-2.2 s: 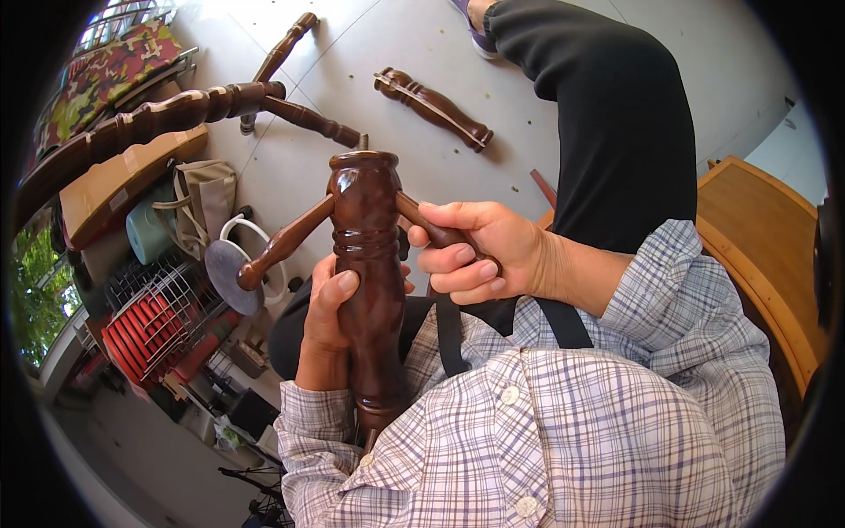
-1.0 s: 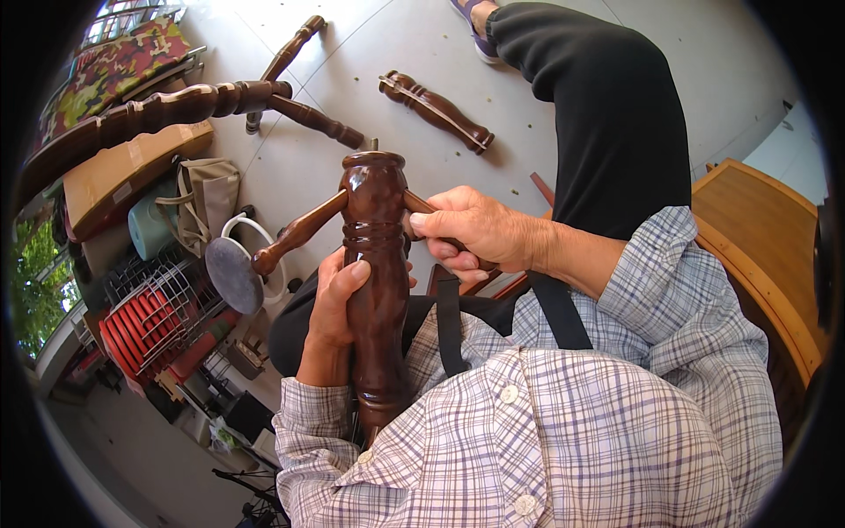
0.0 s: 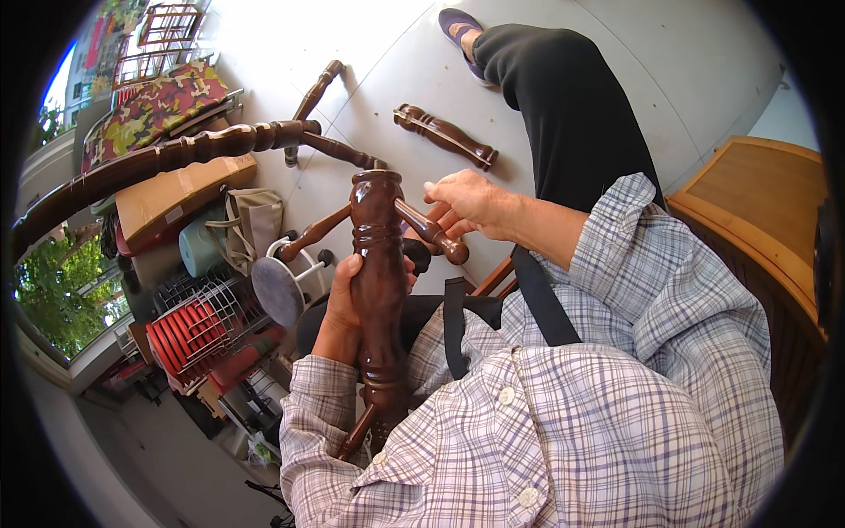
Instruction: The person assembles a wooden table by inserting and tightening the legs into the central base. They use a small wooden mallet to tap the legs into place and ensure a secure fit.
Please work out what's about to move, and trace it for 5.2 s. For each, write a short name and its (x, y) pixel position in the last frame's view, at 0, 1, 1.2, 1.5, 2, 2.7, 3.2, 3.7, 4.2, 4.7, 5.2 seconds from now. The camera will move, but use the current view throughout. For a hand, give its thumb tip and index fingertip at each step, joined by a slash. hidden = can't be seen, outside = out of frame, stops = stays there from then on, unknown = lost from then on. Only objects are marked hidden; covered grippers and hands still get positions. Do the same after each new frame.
short turned wooden post with pegs: (382, 317) (406, 318) (407, 314) (418, 310) (425, 317) (435, 337) (446, 353) (446, 337) (447, 336) (444, 348) (406, 347)
left hand: (351, 253)/(398, 245) (420, 267)/(415, 250) (429, 275)/(411, 253) (463, 285)/(429, 265) (473, 297)/(428, 269) (326, 333)/(320, 314) (318, 426)/(329, 418) (371, 422)/(383, 410) (307, 448)/(311, 431) (450, 456)/(464, 452) (408, 435)/(406, 405)
right hand: (426, 181)/(426, 202) (430, 186)/(431, 214) (427, 182)/(430, 210) (424, 176)/(432, 190) (436, 192)/(429, 188) (429, 174)/(433, 181) (442, 163)/(446, 172) (446, 172)/(446, 180) (450, 171)/(455, 179) (458, 166)/(462, 174) (432, 148)/(432, 158)

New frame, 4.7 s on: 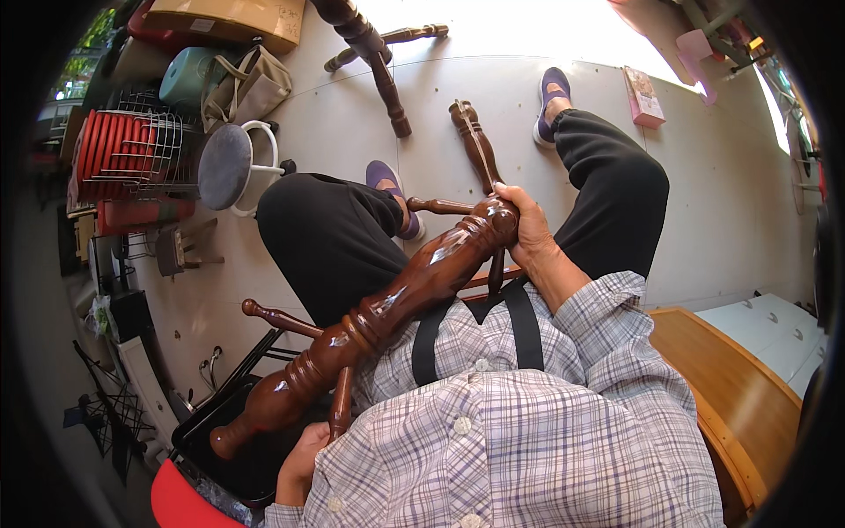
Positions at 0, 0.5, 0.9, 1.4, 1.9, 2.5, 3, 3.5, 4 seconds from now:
short turned wooden post with pegs: (379, 317) (367, 294) (300, 235) (292, 234) (278, 245) (343, 179) (398, 96) (666, 62) hidden
left hand: (337, 426)/(349, 428) (308, 384)/(309, 351) (177, 322)/(177, 247) (196, 277)/(199, 244) (235, 274)/(207, 247) (373, 230)/(301, 157) (63, 281)/(111, 62) (386, 121)/(377, 122) (412, 137)/(396, 132)
right hand: (506, 182)/(497, 189) (517, 156)/(501, 161) (508, 141)/(483, 144) (540, 136)/(532, 139) (387, 233)/(355, 173) (420, 209)/(439, 155) (442, 190)/(484, 141) (513, 153)/(568, 110) (615, 39)/(662, 18)

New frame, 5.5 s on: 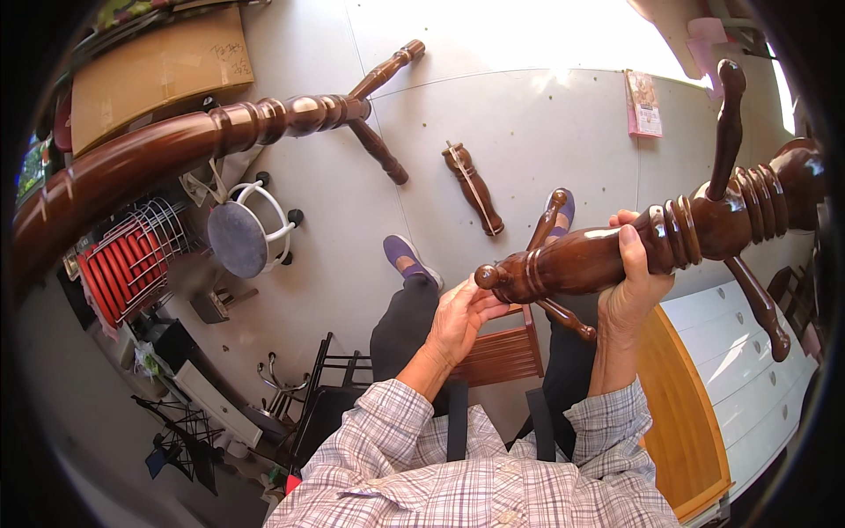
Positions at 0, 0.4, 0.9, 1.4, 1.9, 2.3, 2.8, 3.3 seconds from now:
short turned wooden post with pegs: (673, 235) (747, 281) hidden hidden hidden hidden hidden hidden
tall wooden coat rack pole on tripod base: (139, 156) (139, 156) (139, 156) (36, 195) (71, 149) hidden hidden (32, 259)
left hand: (473, 276)/(495, 275) (481, 334)/(491, 322) (214, 372)/(227, 364) unknown
right hand: (630, 227)/(639, 211) (733, 298)/(735, 250) unknown

